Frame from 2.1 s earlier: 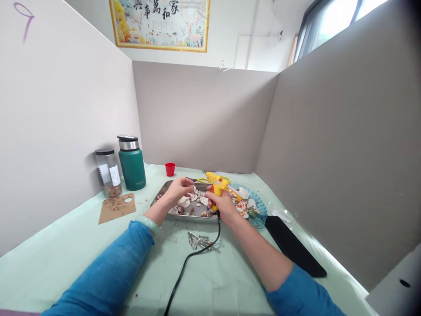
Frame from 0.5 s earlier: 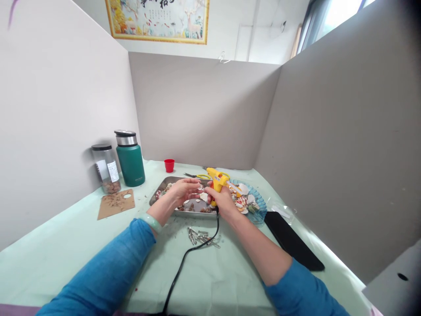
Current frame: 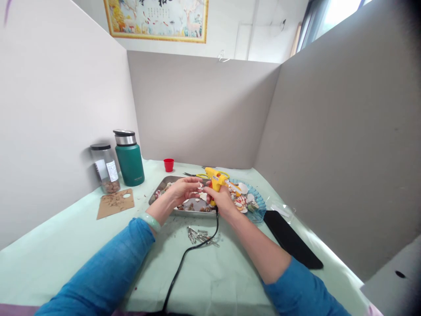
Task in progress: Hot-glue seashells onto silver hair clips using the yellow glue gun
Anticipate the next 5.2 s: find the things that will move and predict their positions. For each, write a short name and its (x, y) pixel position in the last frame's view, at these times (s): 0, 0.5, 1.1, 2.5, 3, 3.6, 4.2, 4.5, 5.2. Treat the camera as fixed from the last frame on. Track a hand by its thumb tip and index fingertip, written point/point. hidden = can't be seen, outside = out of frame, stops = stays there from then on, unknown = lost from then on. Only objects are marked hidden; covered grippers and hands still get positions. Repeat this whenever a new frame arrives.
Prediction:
left hand: (201, 186)/(202, 181) (200, 186)/(200, 181) (200, 186)/(203, 180) (200, 199)/(199, 200) (201, 200)/(204, 200) (202, 201)/(201, 201) (201, 192)/(200, 190) (203, 192)/(201, 192) (202, 189)/(202, 187)

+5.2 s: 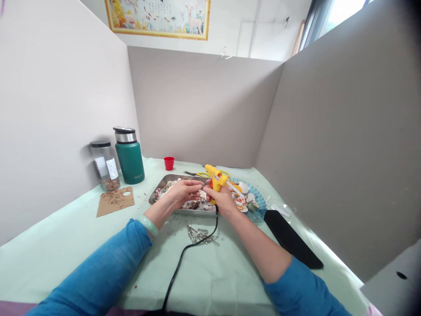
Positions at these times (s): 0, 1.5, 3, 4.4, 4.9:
yellow hot glue gun: (218, 177) (211, 182) stops
silver hair clip: (203, 185) (187, 176) stops
left hand: (203, 188)/(203, 186) (186, 178)/(187, 173) stops
right hand: (205, 187)/(209, 182) (202, 189)/(202, 199) (202, 189)/(202, 202) stops

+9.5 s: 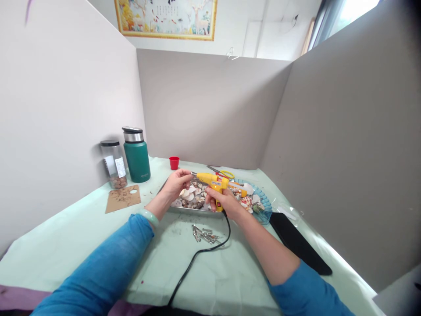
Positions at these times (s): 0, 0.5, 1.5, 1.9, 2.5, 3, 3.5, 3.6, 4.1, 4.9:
yellow hot glue gun: (216, 182) (216, 182) (216, 182) (216, 182) (216, 182) (216, 182) (216, 181) (218, 180) (222, 180) (229, 177)
silver hair clip: (191, 174) (191, 174) (190, 173) (191, 173) (190, 173) (189, 172) (191, 173) (193, 174) (207, 188) (215, 184)
left hand: (194, 177)/(190, 175) (194, 176)/(190, 175) (193, 175)/(189, 174) (194, 177)/(190, 175) (193, 175)/(189, 173) (192, 174)/(188, 173) (194, 178)/(190, 176) (195, 178)/(192, 177) (208, 189)/(205, 188) (196, 196)/(200, 197)
right hand: (207, 189)/(207, 202) (207, 189)/(207, 202) (207, 189)/(207, 202) (207, 189)/(207, 202) (207, 189)/(207, 202) (207, 190)/(207, 202) (207, 189)/(207, 200) (208, 187)/(208, 195) (210, 189)/(210, 186) (216, 183)/(219, 180)

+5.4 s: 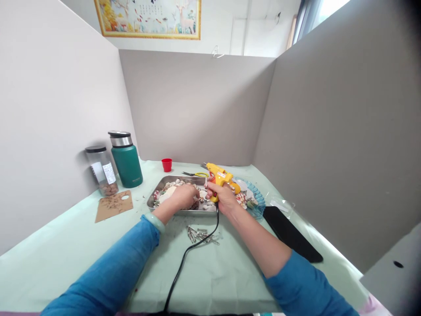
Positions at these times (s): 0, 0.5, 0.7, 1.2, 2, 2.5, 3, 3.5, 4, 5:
left hand: (192, 200)/(198, 198) (194, 195)/(195, 198) (194, 199)/(200, 198) (196, 187)/(199, 183) (202, 185)/(200, 182) (202, 186)/(200, 184) stops

